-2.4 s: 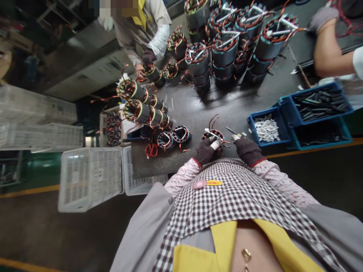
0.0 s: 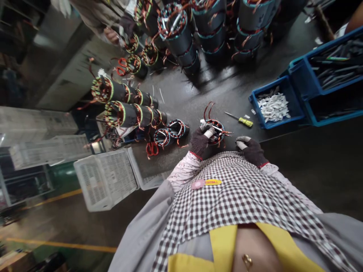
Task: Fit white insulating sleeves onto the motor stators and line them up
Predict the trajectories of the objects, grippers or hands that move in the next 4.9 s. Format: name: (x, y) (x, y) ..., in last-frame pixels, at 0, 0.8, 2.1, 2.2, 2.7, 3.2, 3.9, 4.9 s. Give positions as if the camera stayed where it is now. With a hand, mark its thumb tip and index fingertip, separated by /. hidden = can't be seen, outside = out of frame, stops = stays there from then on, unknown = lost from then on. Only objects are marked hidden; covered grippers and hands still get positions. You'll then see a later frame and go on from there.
left hand: (217, 127)/(213, 127) (215, 126)/(211, 126) (215, 127)/(212, 127) (215, 127)/(211, 127) (213, 125)/(209, 124) (215, 125)/(211, 125) (215, 126)/(211, 126) (270, 99)/(264, 96)
right hand: (236, 142)/(235, 140) (230, 137)/(232, 136) unknown

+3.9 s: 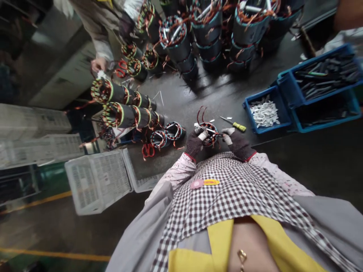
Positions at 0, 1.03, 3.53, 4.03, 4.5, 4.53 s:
motor stator with red leads: (208, 134) (211, 128) (201, 134) stops
left hand: (210, 129)/(207, 128) (259, 106)/(255, 103) (208, 148)/(203, 140) (202, 143)/(203, 145) (206, 141)/(206, 145) (204, 139)/(205, 145)
right hand: (220, 134)/(218, 133) (282, 132)/(275, 129) (196, 129)/(197, 125) (198, 129)/(199, 121) (196, 129)/(199, 126) (196, 128)/(199, 125)

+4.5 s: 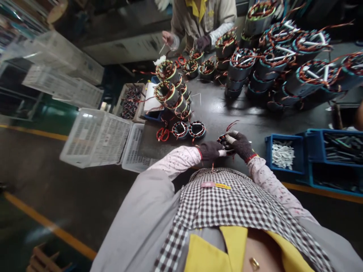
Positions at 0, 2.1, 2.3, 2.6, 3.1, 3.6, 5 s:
motor stator with red leads: (226, 143) (230, 141) (221, 142) (194, 148) (181, 141) stops
left hand: (227, 148)/(224, 154) (236, 153)/(233, 149) (225, 154)/(225, 149) (201, 157)/(201, 153) (210, 148)/(210, 138) (234, 154)/(228, 148) (232, 159)/(236, 148)
right hand: (223, 136)/(225, 135) (245, 154)/(239, 151) (245, 156)/(239, 153) (246, 158)/(241, 157) (231, 140)/(236, 138) (237, 145)/(238, 146) unknown

